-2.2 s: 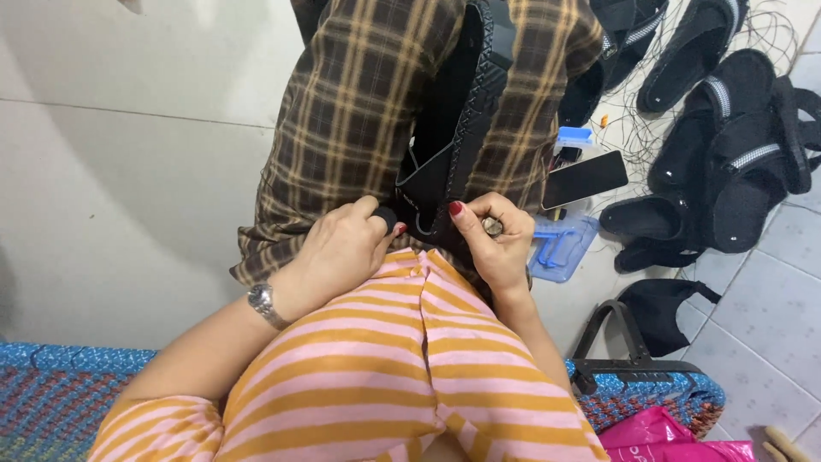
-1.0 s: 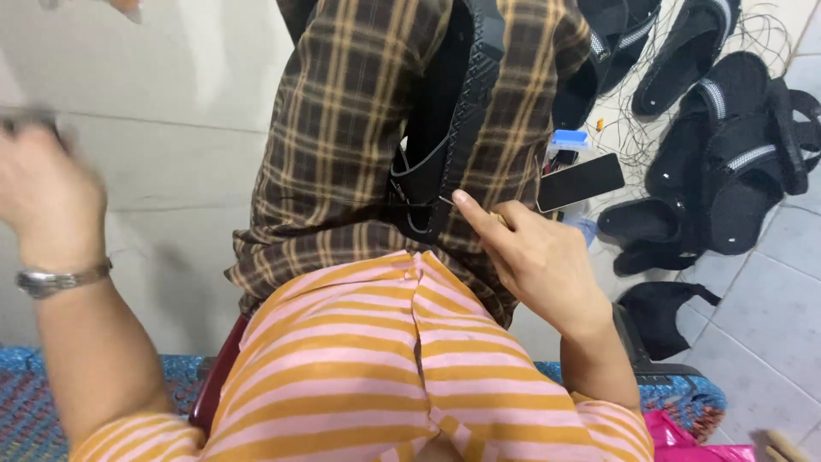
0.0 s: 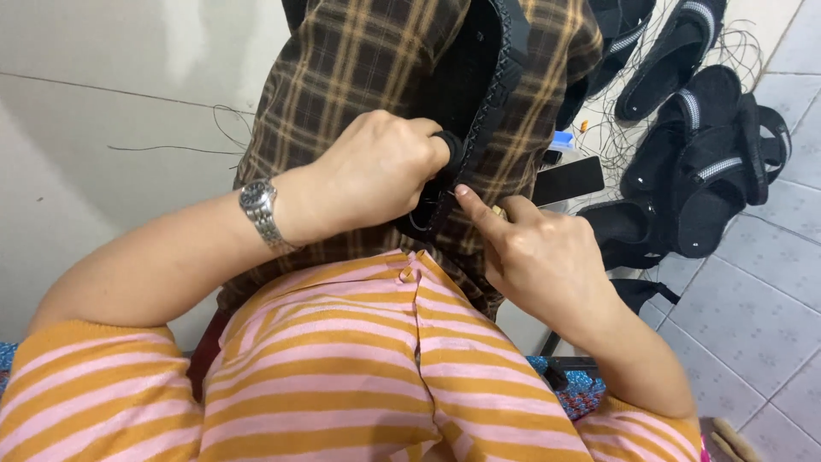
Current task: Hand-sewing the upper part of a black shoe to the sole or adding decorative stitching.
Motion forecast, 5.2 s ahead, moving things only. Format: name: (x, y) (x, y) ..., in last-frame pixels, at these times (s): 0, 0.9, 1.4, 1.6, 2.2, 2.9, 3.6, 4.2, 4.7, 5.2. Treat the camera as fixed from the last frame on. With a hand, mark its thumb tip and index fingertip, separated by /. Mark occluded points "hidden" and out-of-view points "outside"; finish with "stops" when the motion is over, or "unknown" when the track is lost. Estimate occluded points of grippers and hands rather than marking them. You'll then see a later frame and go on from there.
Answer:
black sandal: (470, 113) (463, 108) (462, 107) (463, 106) (458, 107) (471, 102) (466, 117) (458, 122) (447, 127) (447, 127)
sewing awl: (496, 213) (495, 208) (491, 199) (488, 201) (464, 197) (512, 226) (510, 228) (568, 226) (653, 215) (580, 213)
black sewing thread: (224, 148) (224, 148) (224, 148) (229, 141) (230, 130) (232, 113) (241, 134) (478, 219) (360, 183) (382, 188)
left hand: (408, 166)/(413, 169) (415, 160)/(401, 164) (417, 141)/(404, 149) (416, 201)/(390, 181) (400, 224)/(415, 209) (432, 211)/(424, 205) (438, 207)/(424, 205) (423, 213)/(413, 200) (265, 155)/(229, 123) (359, 240)/(362, 201)
right hand: (490, 240)/(462, 188) (486, 228)/(463, 196) (488, 210)/(456, 184) (480, 206)/(435, 171) (480, 204)/(458, 189) (472, 228)/(470, 221) (459, 232)/(468, 224) (531, 225)/(523, 210) (627, 189)/(618, 180) (527, 238)/(529, 181)

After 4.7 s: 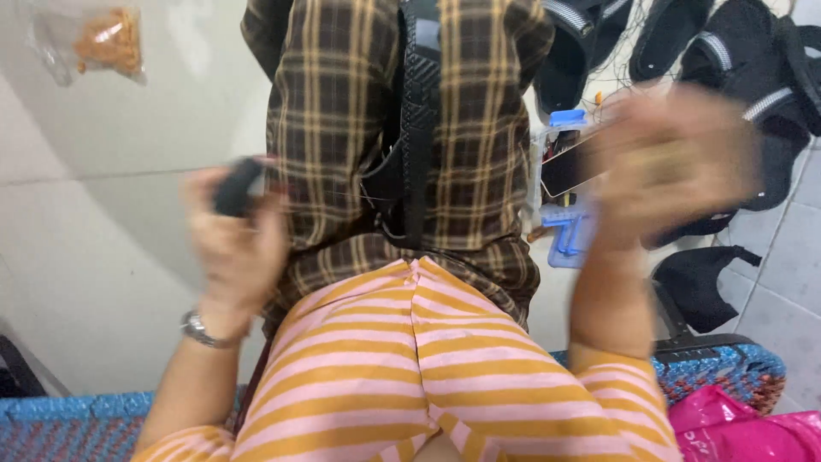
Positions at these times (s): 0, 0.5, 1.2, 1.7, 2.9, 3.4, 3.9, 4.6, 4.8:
black sandal: (410, 126) (410, 126) (414, 134) (423, 130) (424, 121) (407, 138) (423, 128) (426, 119) (431, 118)
sewing awl: (648, 164) (570, 179) (478, 197) (427, 244) (510, 230) (438, 139) (463, 150) (496, 200) (496, 208)
black sewing thread: (353, 196) (383, 198) (378, 217) (378, 201) hidden (309, 132) (250, 153) (247, 118) (235, 114)
left hand: (266, 188)/(231, 167) (364, 248)/(359, 212) (373, 274)/(342, 283) (360, 229)/(331, 213) (420, 194)/(403, 198) (195, 81)/(182, 106) (83, 85)/(11, 35) (404, 222)/(406, 195) (431, 223)/(418, 208)
right hand: (614, 144)/(603, 138) (513, 214)/(505, 159) (438, 189)/(442, 196) (418, 207)/(414, 205) (474, 202)/(466, 200) (425, 122)/(427, 34) (437, 170)/(464, 55) (500, 224)/(452, 186) (508, 233)/(463, 183)

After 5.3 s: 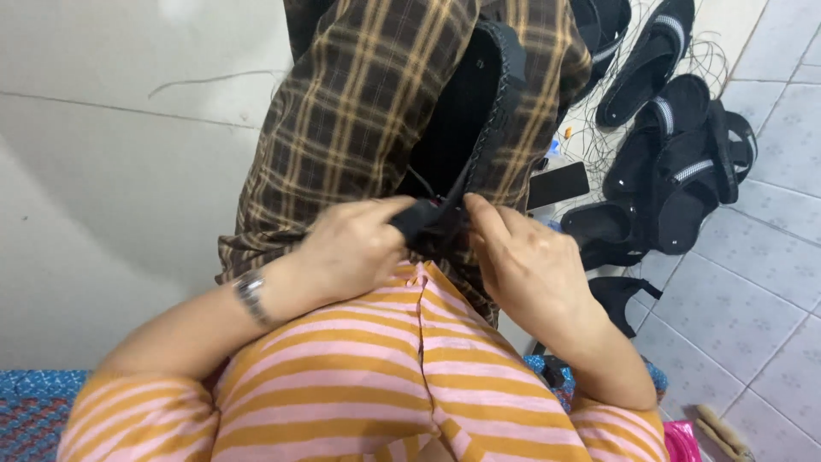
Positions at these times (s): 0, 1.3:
black sewing thread: (231, 77) (421, 176)
left hand: (405, 245)/(407, 232) (370, 154)/(410, 136)
right hand: (483, 243)/(469, 200) (522, 259)/(508, 251)

